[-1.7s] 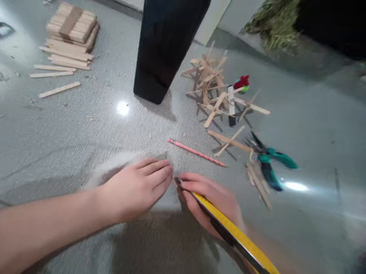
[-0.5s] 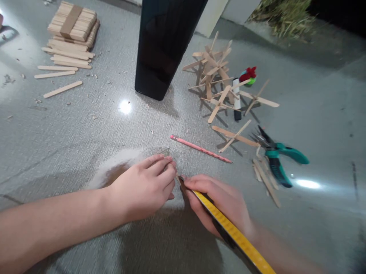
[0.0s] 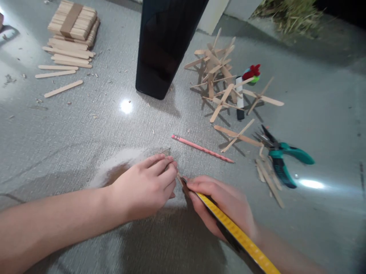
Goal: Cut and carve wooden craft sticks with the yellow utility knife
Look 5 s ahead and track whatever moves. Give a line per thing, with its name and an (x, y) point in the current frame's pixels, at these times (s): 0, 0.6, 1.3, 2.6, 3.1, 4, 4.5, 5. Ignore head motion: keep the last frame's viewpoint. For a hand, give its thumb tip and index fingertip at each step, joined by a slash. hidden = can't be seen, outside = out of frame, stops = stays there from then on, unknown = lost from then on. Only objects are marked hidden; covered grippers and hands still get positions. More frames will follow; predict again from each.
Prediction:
yellow utility knife: (233, 231) (248, 226) (238, 228) (239, 229) (236, 229) (252, 229) (244, 224) (241, 231)
left hand: (175, 190)/(174, 175) (174, 192)/(176, 175) (174, 192)/(176, 177) (172, 190)/(177, 174) (179, 201)/(177, 173) (176, 201)/(178, 174) (178, 202)/(178, 174) (176, 198)/(178, 172)
right hand: (193, 193)/(187, 193) (199, 190)/(194, 188) (193, 188)/(187, 186) (193, 187)/(188, 186) (192, 186)/(188, 189) (203, 189)/(198, 190) (195, 186)/(190, 187) (195, 190)/(189, 192)

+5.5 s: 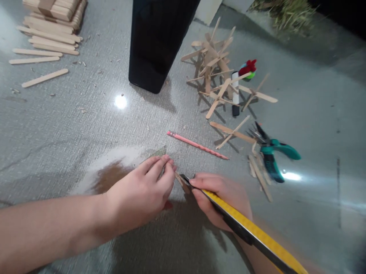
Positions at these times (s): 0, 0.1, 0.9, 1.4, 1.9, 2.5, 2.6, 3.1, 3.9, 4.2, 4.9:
yellow utility knife: (244, 227) (244, 227) (237, 230) (244, 229) (240, 225) (231, 231) (233, 232) (237, 232) (235, 227) (234, 228) (239, 226)
right hand: (196, 188)/(190, 189) (194, 187)/(189, 187) (190, 188)/(185, 192) (195, 190)/(190, 189) (192, 186)/(186, 186) (190, 189)/(184, 190) (191, 190)/(184, 191) (196, 193)/(190, 194) (189, 193)/(182, 185) (191, 213)/(184, 186) (199, 196)/(186, 185)

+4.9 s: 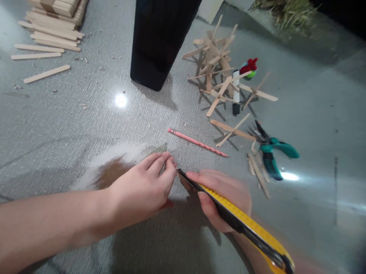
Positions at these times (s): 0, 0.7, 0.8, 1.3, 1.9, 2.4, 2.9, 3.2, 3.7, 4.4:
yellow utility knife: (237, 219) (234, 222) (234, 222) (239, 227) (248, 220) (234, 218) (237, 229) (235, 228) (239, 222) (235, 221)
right hand: (199, 192)/(186, 180) (193, 189)/(184, 183) (194, 188)/(184, 183) (198, 189)/(185, 185) (208, 190)/(195, 182) (196, 188)/(185, 182) (194, 188)/(183, 185) (196, 191)/(184, 186) (199, 190)/(187, 183) (197, 188)/(185, 182)

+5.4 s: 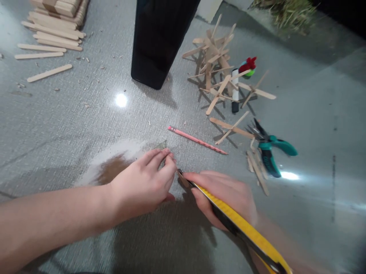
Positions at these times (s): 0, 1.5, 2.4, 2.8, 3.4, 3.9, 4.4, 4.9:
yellow utility knife: (236, 222) (232, 224) (233, 215) (233, 215) (237, 225) (258, 232) (255, 216) (255, 216)
left hand: (174, 194)/(172, 165) (174, 193)/(171, 166) (172, 194)/(173, 166) (172, 195)/(173, 166) (175, 194)/(173, 166) (175, 194)/(171, 167) (167, 168)/(168, 169) (169, 169)/(166, 175)
right hand: (196, 186)/(184, 182) (196, 188)/(184, 183) (197, 184)/(185, 178) (196, 184)/(184, 178) (193, 185)/(183, 183) (211, 195)/(197, 187) (211, 186)/(197, 179) (209, 190)/(196, 183)

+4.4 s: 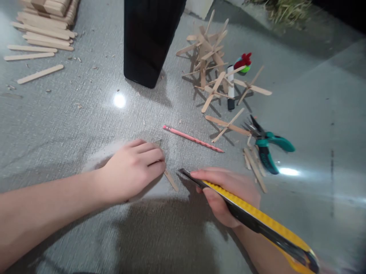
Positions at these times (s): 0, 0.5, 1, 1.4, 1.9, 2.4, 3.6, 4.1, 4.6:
yellow utility knife: (249, 215) (249, 215) (246, 215) (237, 211) (227, 210) (219, 214) (208, 225) (206, 223) (203, 222)
left hand: (162, 168)/(164, 169) (163, 169)/(161, 175) (164, 168)/(162, 171) (163, 168)/(163, 169) (163, 168)/(162, 172) (164, 169)/(160, 174) (166, 170)/(162, 173) (166, 165)/(159, 177) (162, 163)/(159, 176)
right hand: (205, 185)/(192, 179) (204, 190)/(190, 183) (201, 190)/(187, 183) (197, 187)/(184, 180) (190, 187)/(183, 182) (188, 189)/(179, 187) (190, 196)/(183, 205) (183, 192)/(188, 206) (185, 190)/(189, 207)

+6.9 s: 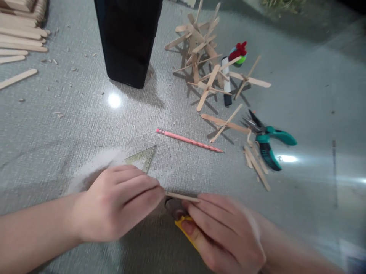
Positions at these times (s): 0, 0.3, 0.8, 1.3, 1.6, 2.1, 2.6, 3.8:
yellow utility knife: (190, 231) (208, 247) (206, 251) (191, 244) (189, 242) (196, 248) (180, 230) hidden
wooden craft stick: (174, 195) (174, 192) (175, 195) (177, 205) (177, 205) (175, 193) (173, 200) (173, 192)
right hand: (187, 213)/(191, 229) (190, 213)/(191, 226) (189, 219)/(199, 239) (185, 225)/(201, 244) (183, 225)/(203, 245) (185, 217)/(189, 235) (184, 225)/(184, 234) unknown

